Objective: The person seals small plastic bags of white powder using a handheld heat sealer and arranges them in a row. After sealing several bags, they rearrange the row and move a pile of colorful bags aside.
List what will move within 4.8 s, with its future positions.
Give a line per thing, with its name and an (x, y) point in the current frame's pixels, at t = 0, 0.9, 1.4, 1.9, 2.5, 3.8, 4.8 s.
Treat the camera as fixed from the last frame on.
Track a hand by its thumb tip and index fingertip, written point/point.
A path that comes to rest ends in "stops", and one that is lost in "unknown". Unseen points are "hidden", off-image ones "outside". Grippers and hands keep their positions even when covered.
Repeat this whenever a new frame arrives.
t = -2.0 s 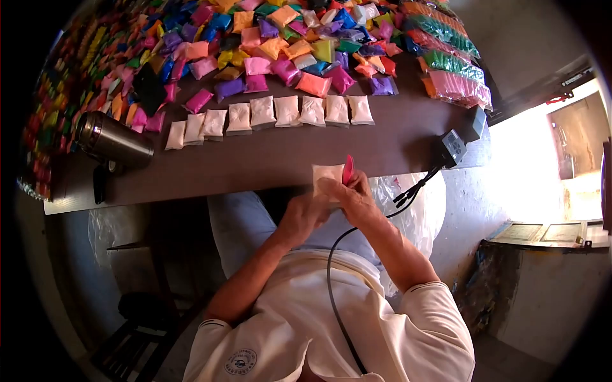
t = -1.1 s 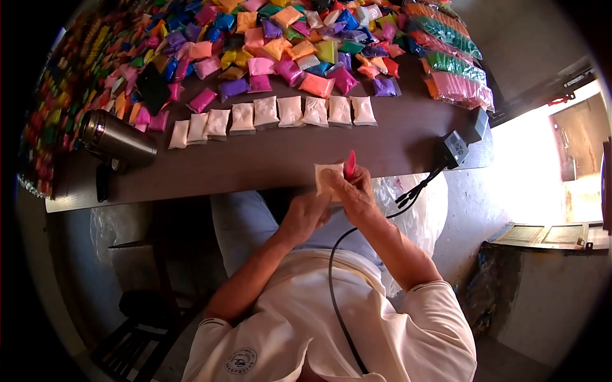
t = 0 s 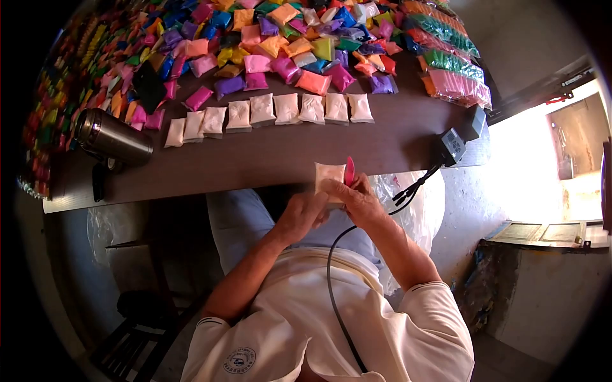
pale powder bag: (329, 180) (339, 187) (329, 180) (337, 188) (334, 185) (341, 187) (339, 184)
pink plastic tool: (349, 172) (362, 169) (357, 172) (358, 166) (362, 175) (362, 177) (361, 183)
left hand: (325, 195)/(320, 216) (318, 193)/(319, 216) (330, 198)/(333, 209) (335, 205)/(334, 220) (330, 204)/(334, 216) (327, 195)/(326, 220) (331, 201)/(331, 216)
right hand: (330, 181)/(324, 194) (340, 189)/(332, 185) (338, 184)/(335, 183) (332, 177)/(330, 178) (340, 180)/(333, 189) (340, 196)/(336, 189) (339, 187)/(333, 191)

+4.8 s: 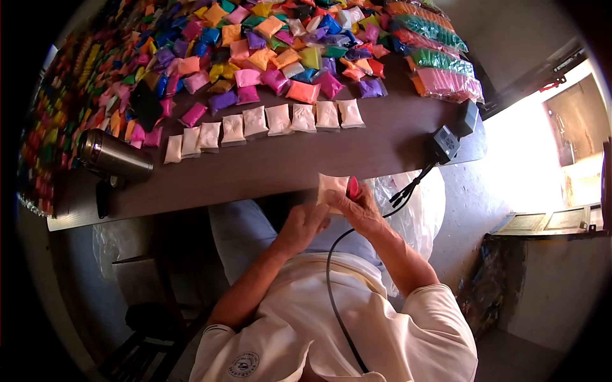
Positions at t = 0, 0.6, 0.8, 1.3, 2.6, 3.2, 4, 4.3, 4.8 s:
pale powder bag: (332, 190) (331, 189) (327, 187) (327, 189) (320, 196) (322, 195) (388, 128) (378, 112) (371, 116)
pink plastic tool: (353, 187) (355, 186) (352, 183) (346, 182) (336, 192) (339, 187) (406, 125) (393, 102) (390, 103)
left hand: (325, 206)/(327, 221) (326, 205)/(322, 224) (323, 202)/(319, 221) (324, 202)/(322, 222) (317, 208)/(314, 229) (320, 210)/(316, 231) (316, 207)/(307, 230) (295, 205)/(294, 229) (288, 193)/(288, 214)
right hand: (331, 192)/(327, 196) (334, 186)/(329, 192) (334, 187)/(330, 195) (329, 188)/(324, 193) (320, 201)/(314, 201) (326, 190)/(322, 199) (385, 127)/(384, 127) (377, 107)/(379, 104) (375, 108)/(382, 110)

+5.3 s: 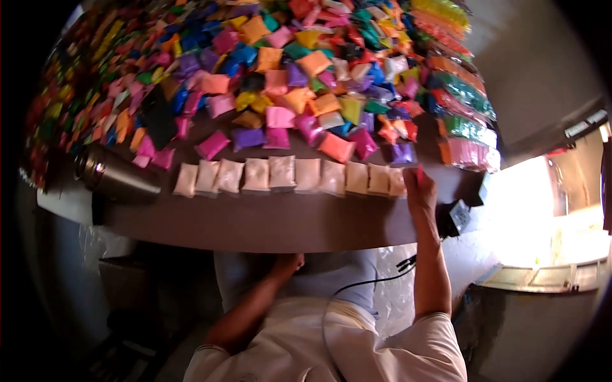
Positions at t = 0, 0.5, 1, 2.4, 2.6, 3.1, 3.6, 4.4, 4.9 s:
pink plastic tool: (419, 177) (254, 254) (195, 222) (341, 197) (333, 200) (389, 200) (395, 177) (406, 132) (379, 258)
pale powder bag: hidden hidden hidden hidden hidden hidden hidden (381, 130) (353, 258)
left hand: (305, 250)/(299, 260) (304, 247)/(306, 250) (304, 250)/(303, 251) (304, 248)/(302, 254) (302, 248)/(301, 253) (304, 249)/(300, 255) (301, 248)/(298, 260) (309, 247)/(301, 258) (354, 273)/(346, 284)
right hand: (406, 171)/(407, 176) (252, 246)/(247, 228) (199, 214)/(196, 198) (346, 199)/(352, 181) (338, 202)/(343, 185) (386, 196)/(391, 180) (392, 142)/(393, 138) (385, 137)/(388, 142) (355, 268)/(357, 263)

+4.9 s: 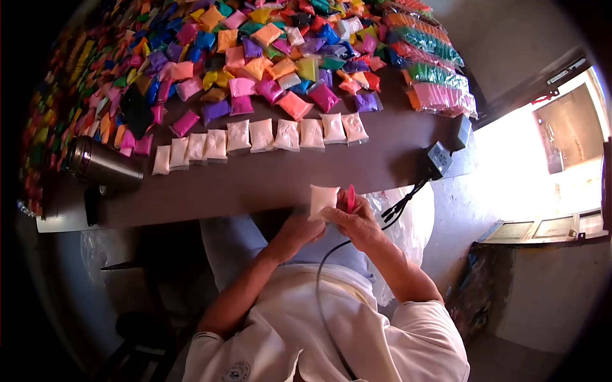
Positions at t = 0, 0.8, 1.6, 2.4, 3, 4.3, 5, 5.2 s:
pink plastic tool: (351, 199) (357, 205) (353, 207) (355, 208) (347, 214) (347, 202) stops
pale powder bag: (323, 202) (332, 216) (327, 216) (332, 229) (321, 224) (319, 213) (313, 209) (316, 214)
left hand: (325, 216)/(323, 232) (337, 233)/(328, 247) (334, 233)/(324, 251) (305, 230)/(322, 253) (317, 233)/(318, 249) (310, 221)/(314, 239) (305, 219)/(307, 239) (304, 218)/(310, 243)
right hand: (327, 211)/(329, 208) (341, 216)/(332, 215) (332, 217)/(326, 214) (330, 228)/(325, 220) (322, 219)/(320, 218) (325, 211)/(322, 209) (339, 213)/(332, 216) (331, 213)/(319, 209)

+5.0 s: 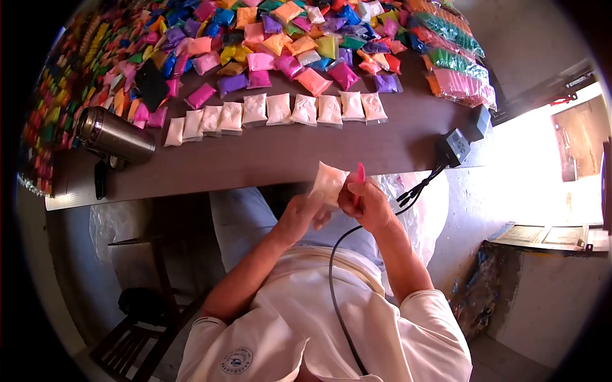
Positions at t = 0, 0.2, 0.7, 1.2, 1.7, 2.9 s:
pale powder bag: (328, 183) (331, 188) (334, 185) (335, 187) (338, 188) (337, 192)
left hand: (319, 193)/(320, 215) (318, 191)/(322, 219) (315, 191)/(322, 216) (328, 201)/(327, 224) (333, 204)/(327, 229) (324, 196)/(327, 216)
right hand: (354, 189)/(347, 192) (347, 187)/(334, 183) (333, 184)/(331, 182) (335, 186)/(330, 188) (339, 181)/(337, 185) (335, 188)/(335, 182)

